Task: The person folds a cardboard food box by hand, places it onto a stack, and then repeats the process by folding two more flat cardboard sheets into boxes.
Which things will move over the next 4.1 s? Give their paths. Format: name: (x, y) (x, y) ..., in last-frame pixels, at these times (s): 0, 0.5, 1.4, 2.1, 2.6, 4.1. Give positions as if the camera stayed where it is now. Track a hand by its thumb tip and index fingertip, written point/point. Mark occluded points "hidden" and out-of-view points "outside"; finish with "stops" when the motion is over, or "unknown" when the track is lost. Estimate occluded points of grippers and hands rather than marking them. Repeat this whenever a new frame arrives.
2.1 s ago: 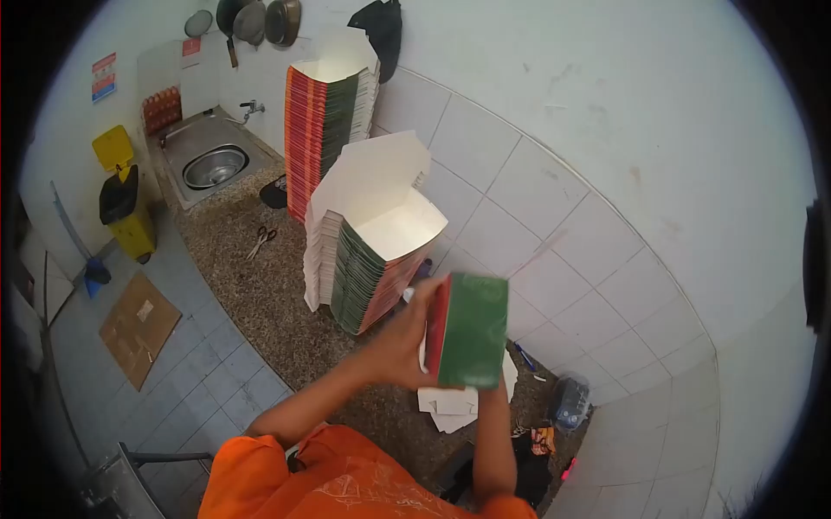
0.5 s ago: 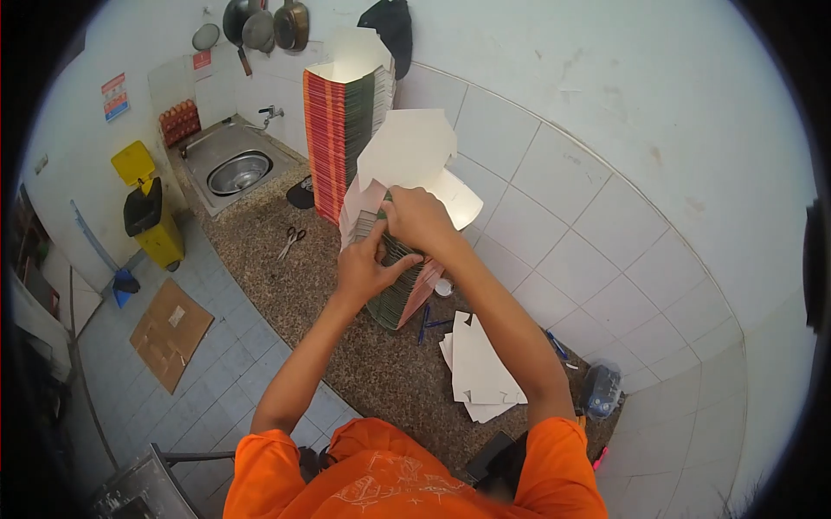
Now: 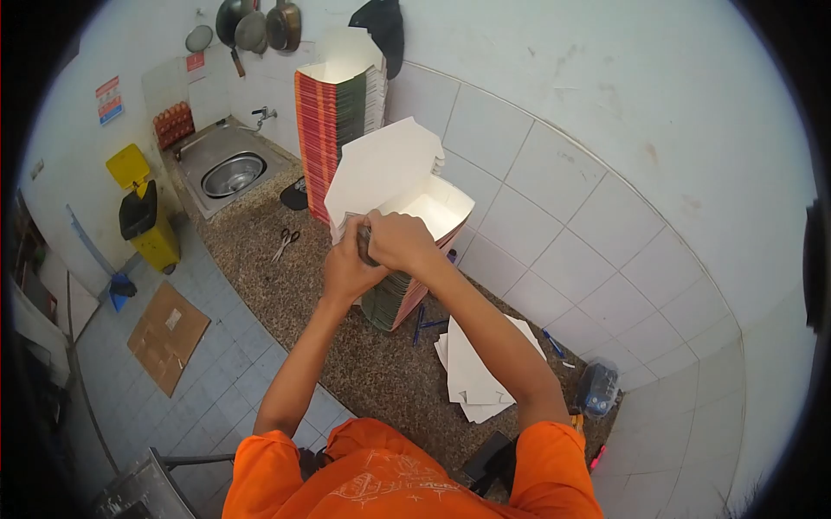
red and green cardboard food box: (478, 367) (478, 367) (486, 366) (497, 364) (519, 366) (507, 330)
left hand: (403, 263)/(369, 219) (419, 274)/(423, 252) (442, 324)/(446, 312) (452, 355)/(455, 358) (453, 351)/(456, 353) (513, 355)/(519, 361)
right hand: (374, 232)/(379, 230) (437, 176)/(443, 186) (484, 370)/(485, 363) (504, 380)/(509, 388) (538, 379)/(538, 373) (512, 387)/(527, 369)

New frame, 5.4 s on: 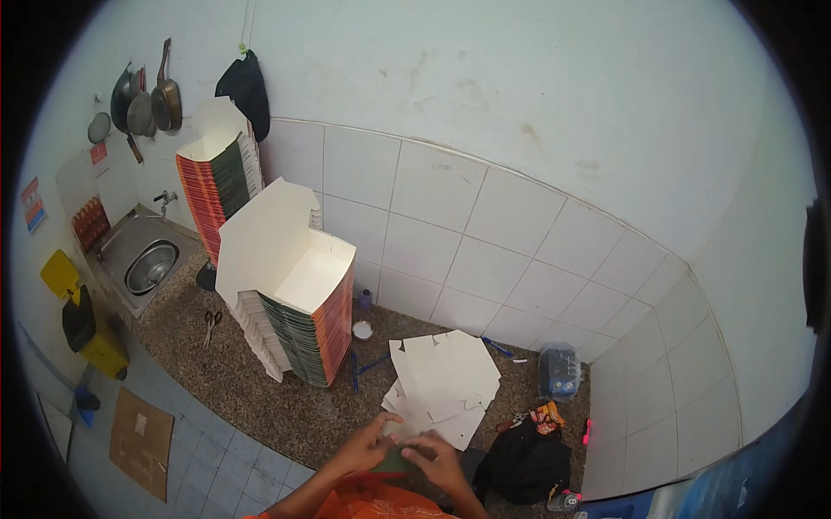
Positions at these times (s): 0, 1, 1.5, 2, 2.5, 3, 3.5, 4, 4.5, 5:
red and green cardboard food box: (396, 454) (394, 465) (413, 459) (400, 390) (416, 390) (422, 436) (411, 383) (303, 263) (307, 263) (309, 267)
left hand: (396, 439)/(400, 427) (396, 464)/(400, 464) (419, 448)/(424, 452) (405, 402)/(410, 404) (417, 404)/(429, 418) (393, 462)/(418, 429) (399, 439)/(404, 385) (303, 335)/(294, 314) (305, 317)/(290, 320) (303, 324)/(273, 305)
right hand: (407, 451)/(411, 438) (415, 441)/(408, 427) (430, 433)/(426, 430) (416, 421)/(422, 407) (428, 411)/(439, 401) (472, 386)/(452, 390) (436, 351)/(453, 326) (318, 248)/(320, 232) (331, 239)/(335, 224) (286, 303)/(297, 297)

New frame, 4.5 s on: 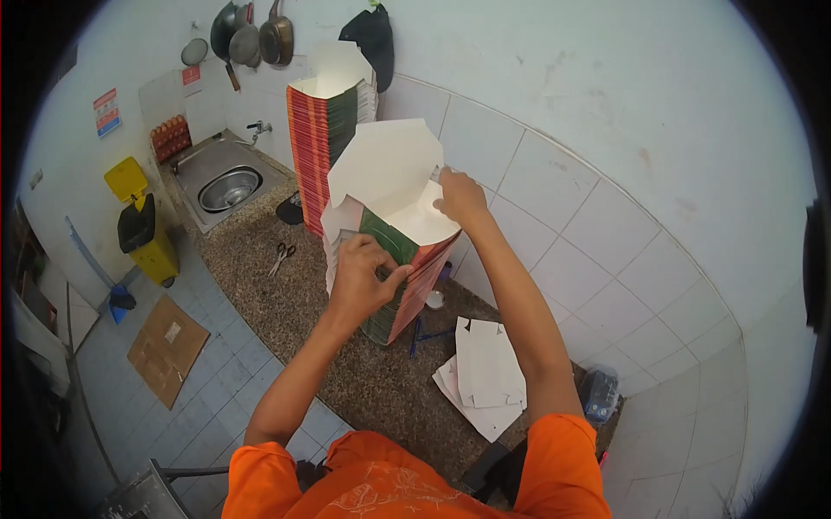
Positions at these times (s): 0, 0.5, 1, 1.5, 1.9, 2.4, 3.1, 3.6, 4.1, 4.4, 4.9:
red and green cardboard food box: (487, 363) (487, 363) (487, 363) (487, 363) (487, 363) (525, 345) (521, 357) (505, 357) (515, 362) (521, 362) (482, 427)
left hand: (407, 272)/(391, 271) (404, 278)/(377, 252) (408, 286)/(371, 242) (414, 288)/(417, 266) (415, 298)/(417, 270) (439, 346)/(448, 347) (496, 386)/(492, 377) (506, 377)/(513, 378) (504, 374)/(513, 376) (511, 381)/(519, 390) (461, 413)/(468, 413)
right hand: (442, 204)/(449, 191) (393, 253)/(403, 251) (370, 243)/(379, 243) (425, 181)/(427, 190) (466, 280)/(484, 269) (501, 395)/(500, 375) (475, 416)/(491, 396) (509, 407)/(524, 392) (494, 407)/(512, 388) (515, 394)/(525, 383) (500, 411)/(499, 401)

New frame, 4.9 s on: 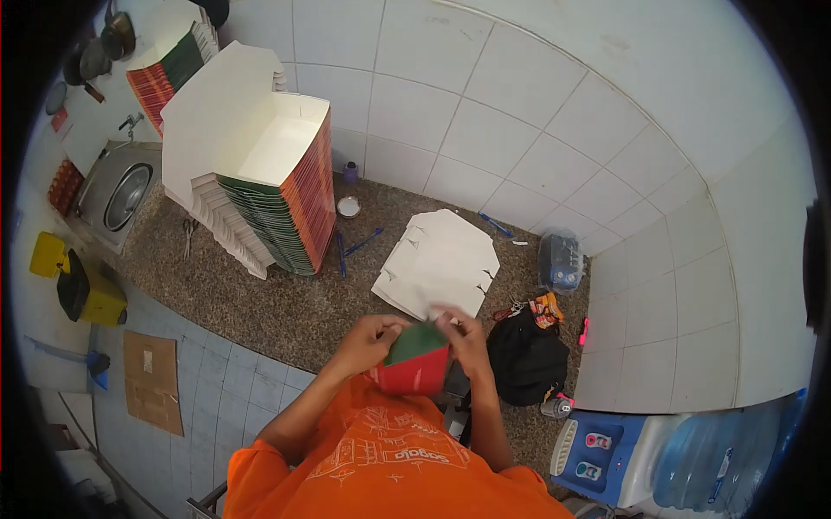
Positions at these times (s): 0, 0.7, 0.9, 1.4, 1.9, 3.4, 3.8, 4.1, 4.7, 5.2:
red and green cardboard food box: (414, 356) (396, 346) (410, 317) (384, 365) (383, 359) (394, 321) (414, 311) (395, 234) (266, 134) (254, 137)
left hand: (402, 331)/(411, 328) (393, 323)/(395, 305) (342, 318)/(362, 288) (392, 362)/(397, 369) (395, 348)/(400, 354) (382, 321)/(398, 297) (399, 332)/(412, 298) (382, 313)/(308, 190) (265, 201)/(247, 197) (256, 197)/(230, 191)
right hand: (446, 315)/(443, 302) (399, 354)/(410, 318) (460, 325)/(458, 302) (414, 331)/(407, 311) (408, 321)/(397, 314) (468, 258)/(439, 251) (444, 268)/(453, 248) (428, 210)/(414, 188) (293, 96)/(294, 82) (255, 189)/(257, 170)

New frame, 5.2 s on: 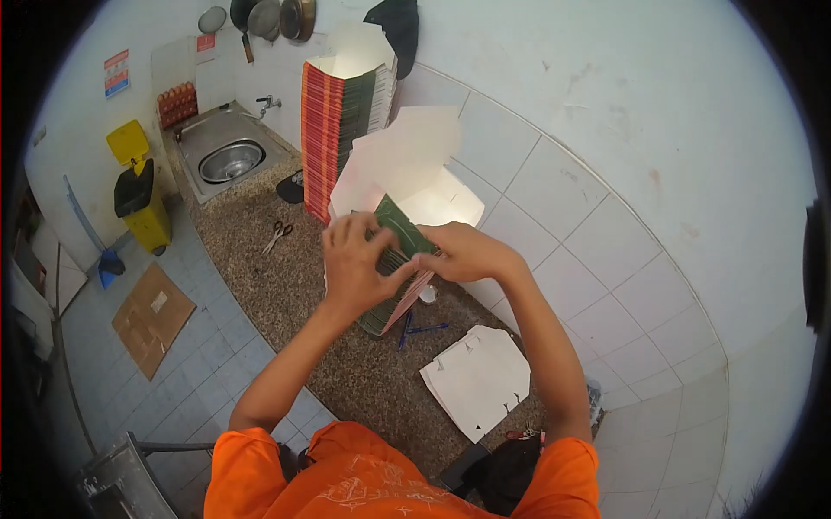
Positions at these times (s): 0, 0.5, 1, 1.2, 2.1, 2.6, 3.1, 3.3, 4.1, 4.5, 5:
red and green cardboard food box: (476, 380) (476, 380) (476, 380) (476, 380) (521, 351) (502, 360) (494, 352) (508, 364) (502, 404) (460, 421) (473, 416)
left hand: (413, 262)/(394, 245) (403, 266)/(370, 224) (420, 278)/(438, 251) (418, 276)/(435, 252) (443, 354)/(446, 351) (463, 395)/(454, 361) (484, 359)/(488, 355) (487, 366)/(490, 360) (466, 395)/(471, 398) (430, 406)/(441, 391) (445, 405)/(456, 387)
right hand: (415, 255)/(417, 240) (378, 226)/(386, 221) (446, 173)/(449, 183) (472, 177)/(466, 182) (484, 397)/(484, 388) (480, 420)/(484, 411) (487, 416)/(499, 398) (486, 397)/(502, 380) (513, 408)/(514, 395) (455, 423)/(453, 407) (440, 430)/(457, 404)

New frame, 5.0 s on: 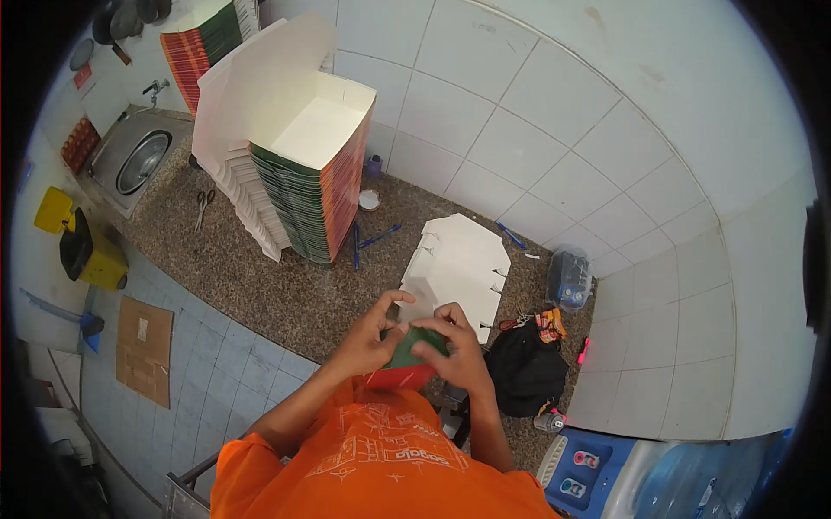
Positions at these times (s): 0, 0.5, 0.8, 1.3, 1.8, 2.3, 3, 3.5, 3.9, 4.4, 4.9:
red and green cardboard food box: (410, 354) (428, 286) (408, 352) (405, 344) (399, 271) (397, 261) (445, 316) (400, 298) (372, 243) (282, 107) (282, 113)
left hand: (404, 326)/(410, 302) (377, 314)/(388, 282) (402, 366)/(413, 361) (400, 343)/(403, 354) (390, 283)/(401, 277) (404, 276)/(420, 274) (382, 298)/(401, 265) (408, 330)/(404, 275) (413, 306)/(347, 177) (299, 192)/(290, 155) (309, 174)/(289, 172)
right hand: (407, 357)/(418, 321) (472, 308)/(481, 292) (433, 329)/(430, 311) (418, 338)/(416, 321) (404, 335)/(421, 310) (422, 300)/(432, 275) (473, 308)/(493, 299) (484, 266)/(480, 249) (436, 214)/(437, 197) (314, 72)/(318, 65) (331, 80)/(348, 54)

